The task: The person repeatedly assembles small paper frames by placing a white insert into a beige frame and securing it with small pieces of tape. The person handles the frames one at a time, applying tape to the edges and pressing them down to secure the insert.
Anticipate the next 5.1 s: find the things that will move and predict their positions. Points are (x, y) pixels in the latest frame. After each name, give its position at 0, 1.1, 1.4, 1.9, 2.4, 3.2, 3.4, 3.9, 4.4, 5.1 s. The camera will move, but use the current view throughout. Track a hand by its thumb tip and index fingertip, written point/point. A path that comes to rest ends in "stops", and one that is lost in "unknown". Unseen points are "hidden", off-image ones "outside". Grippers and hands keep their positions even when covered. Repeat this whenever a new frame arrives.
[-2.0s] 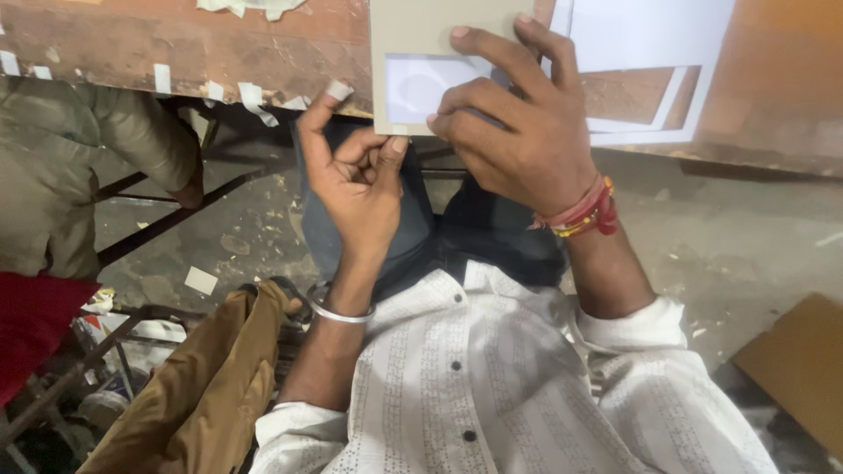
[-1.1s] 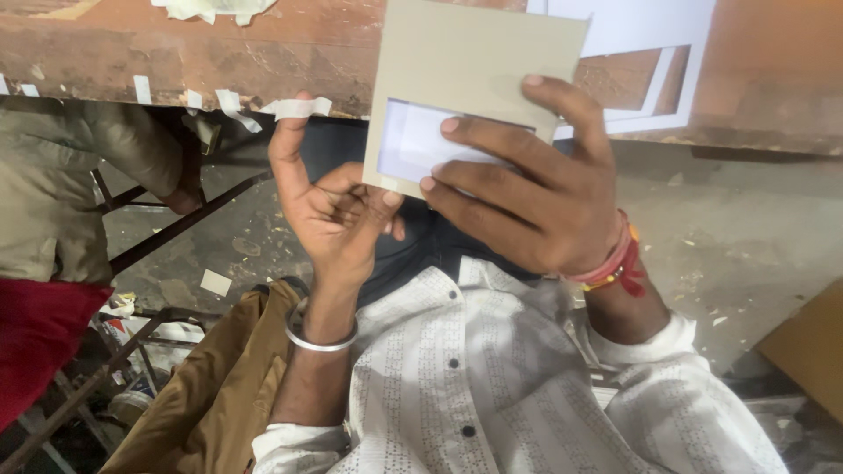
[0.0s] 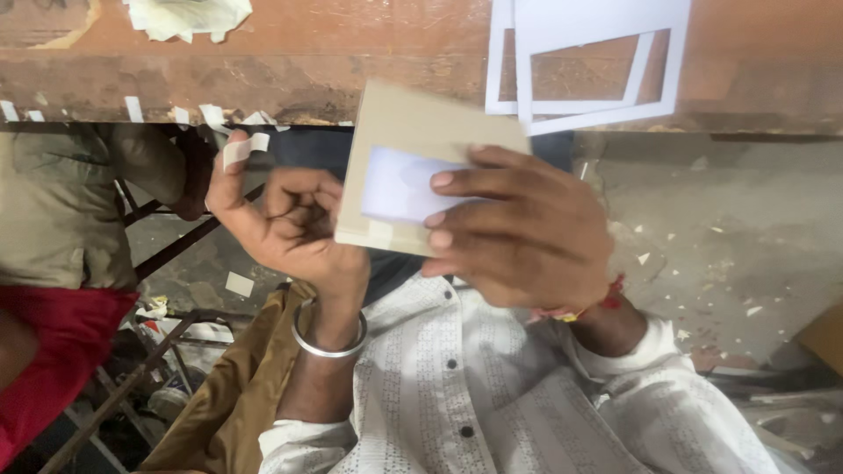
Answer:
beige window frame with white lining: (435, 171) (404, 76) (395, 72) (397, 74) (404, 73) (399, 87) (397, 87) (401, 80) (413, 102) (434, 116)
small piece of masking tape: (245, 149) hidden hidden (312, 61) (311, 69) (412, 163) (412, 150) (419, 137) (424, 172) (428, 186)
left hand: (348, 176)/(233, 148) (347, 130)/(295, 89) (357, 128)/(273, 53) (347, 125)/(285, 73) (354, 120)/(295, 77) (411, 172)/(412, 182) (413, 155)/(414, 173) (413, 146)/(412, 149) (407, 168)/(414, 163) (415, 201)/(410, 186)
right hand: (426, 279)/(440, 238) (416, 150)/(408, 62) (439, 146)/(411, 62) (436, 139)/(441, 71) (442, 143)/(451, 78) (459, 153)/(444, 110) (455, 150)/(439, 109) (459, 151)/(441, 98) (449, 192)/(445, 149) (445, 201)/(463, 160)

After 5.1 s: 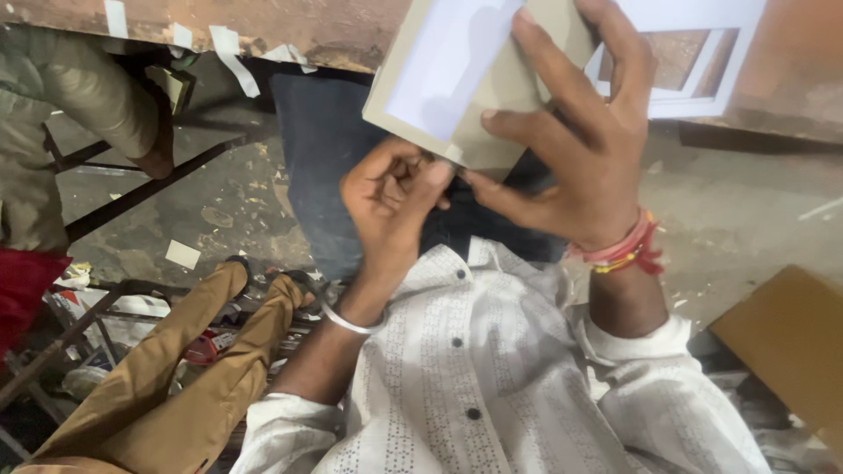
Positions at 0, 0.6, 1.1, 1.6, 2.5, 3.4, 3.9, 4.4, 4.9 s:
beige window frame with white lining: (474, 76) (467, 42) (473, 52) (443, 40) (487, 16) (489, 23) (482, 21) (479, 22) (471, 30)
small piece of masking tape: (454, 153) (474, 113) (506, 98) (538, 83) hidden hidden hidden hidden hidden
left hand: (439, 167)/(434, 151) (424, 155)/(430, 157) (419, 121)/(407, 98) (387, 107)/(344, 86) (393, 136)/(376, 125) (404, 96)/(396, 79) unknown
right hand: (472, 170)/(501, 126) (520, 94)/(522, 66) (433, 166)/(433, 97) (443, 148)/(442, 79) (473, 104)/outside (488, 117)/(477, 27) (483, 109)/(479, 17) (492, 110)/(483, 18) (479, 121)/(464, 28)

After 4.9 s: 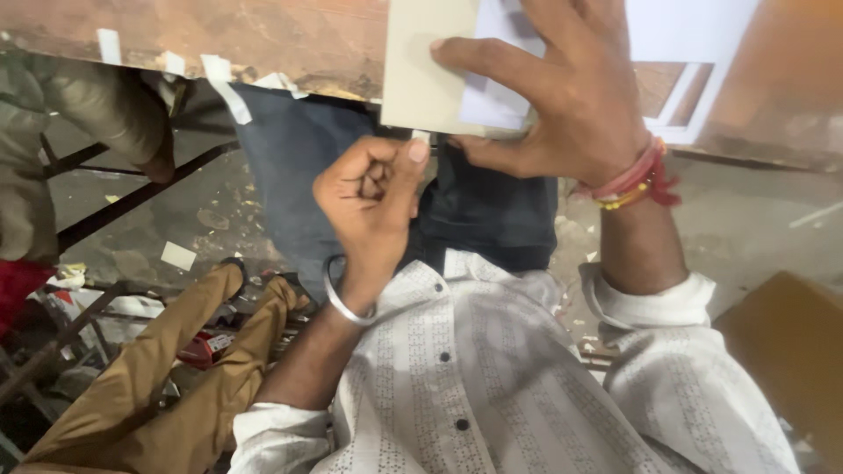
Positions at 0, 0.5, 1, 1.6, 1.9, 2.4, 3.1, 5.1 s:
beige window frame with white lining: (464, 59) (460, 55) (454, 64) (447, 66) (449, 65) (455, 68) (451, 53) hidden
small piece of masking tape: (420, 137) (416, 109) (409, 129) (404, 140) (408, 132) (415, 133) hidden hidden
left hand: (417, 145)/(414, 166) (419, 126)/(419, 125) (432, 118)/(428, 117) (392, 161)/(397, 163) (391, 161)/(400, 161) (413, 129)/(422, 123) (404, 109)/(420, 152) (455, 203)/(429, 216)
right hand: (474, 144)/(456, 60) (482, 134)/(459, 56) (463, 152)/(452, 74) (461, 152)/(444, 78) (460, 152)/(444, 78) (461, 152)/(448, 71) (447, 140)/(446, 65) unknown

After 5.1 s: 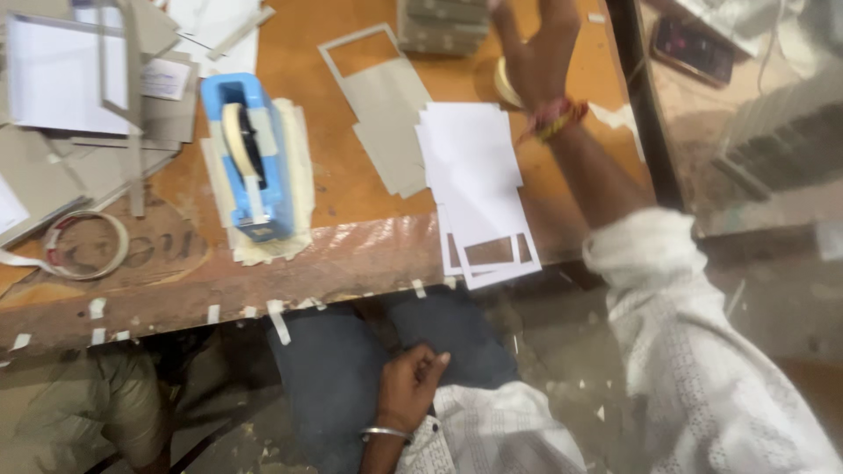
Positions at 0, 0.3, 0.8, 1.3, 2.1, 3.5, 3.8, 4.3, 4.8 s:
beige card with window cutout: (377, 95) (377, 95) (377, 95) (377, 95) hidden (437, 216) (444, 216) (442, 211) (442, 208)
white insert with window cutout: (485, 204) (485, 204) (495, 259) (498, 313) (459, 331) (452, 210) (466, 215) stops
left hand: (447, 355)/(433, 372) (451, 359)/(434, 378) (437, 327)/(442, 310) (469, 371)/(459, 338) (434, 314)/(404, 291) (430, 309)/(416, 313) (417, 324)/(400, 319) (261, 216)/(258, 225) (230, 246)/(184, 244)

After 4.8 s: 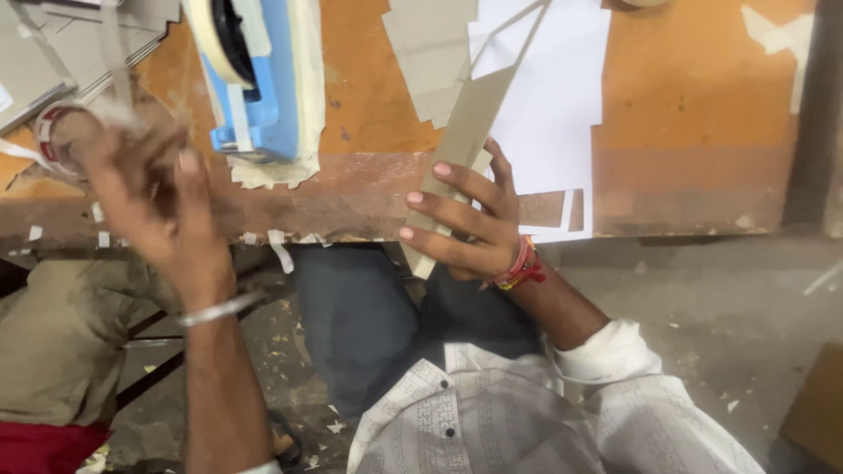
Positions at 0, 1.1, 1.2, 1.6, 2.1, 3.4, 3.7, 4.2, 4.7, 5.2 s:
beige card with window cutout: (468, 138) (463, 142) (463, 145) (461, 144) (455, 152) (467, 187) (463, 174) (456, 162) stops
white insert with window cutout: (482, 161) (482, 155) (482, 156) (482, 157) (478, 159) (461, 158) (452, 160) (441, 160) (445, 155) (446, 154)
small piece of masking tape: hidden (347, 228) (348, 226) (365, 218) (341, 216) (382, 194) (362, 244) (325, 232) (413, 296) (419, 267)
left hand: (200, 153)/(149, 143) (415, 274)/(358, 231) (418, 274)/(361, 230) (422, 269)/(368, 223) (421, 279)/(349, 212) (400, 228)/(375, 200) (400, 276)/(364, 241) (398, 270)/(343, 232) (404, 292)/(397, 301) (416, 270)/(399, 291)
right hand: (422, 237)/(407, 234) (416, 243)/(404, 228) (413, 244)/(404, 228) (414, 242)/(405, 227) (430, 228)/(430, 214) (447, 283)/(419, 225) (429, 284)/(409, 228) (418, 288)/(407, 237) (413, 291)/(410, 239) (409, 289)/(409, 239)

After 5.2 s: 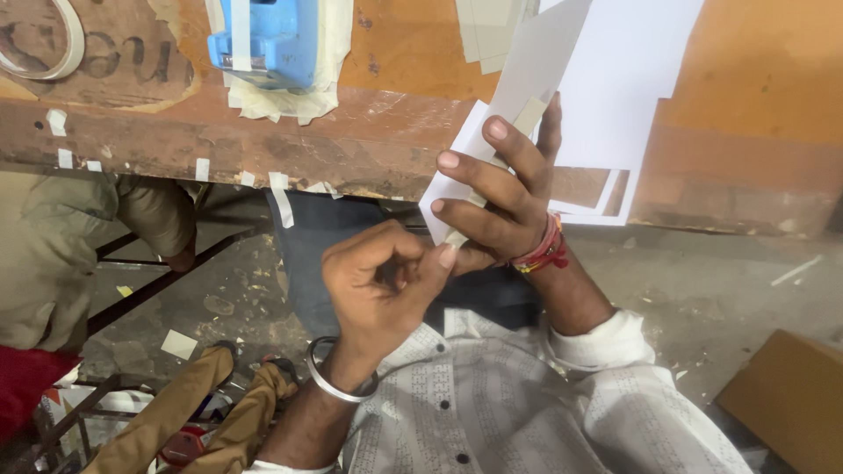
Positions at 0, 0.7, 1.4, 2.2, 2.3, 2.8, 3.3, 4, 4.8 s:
beige card with window cutout: (529, 118) (529, 117) (485, 159) (479, 122) (474, 123) (480, 118) (478, 113) (469, 127) (452, 136)
white insert with window cutout: (504, 108) (503, 112) (430, 115) (456, 155) (456, 160) (452, 152) (447, 148) (455, 151) (440, 165)
stack of white window sheets: (613, 82) (613, 82) (613, 82) (613, 82) (613, 82) (631, 110) stops
left hand: (450, 247)/(426, 268) (453, 235)/(419, 229) (433, 227)/(444, 207) (466, 221)/(499, 195) (466, 216)/(496, 189) (472, 214)/(489, 178) (476, 216)/(489, 173) (462, 214)/(464, 199) (397, 196)/(383, 169)
right hand: (439, 266)/(441, 206) (428, 224)/(457, 184) (474, 215)/(542, 114) (516, 126)/(521, 106) (503, 131)/(510, 116) (555, 135)/(541, 101) (573, 109)/(543, 89) (479, 193)/(472, 178) (458, 211)/(449, 199)

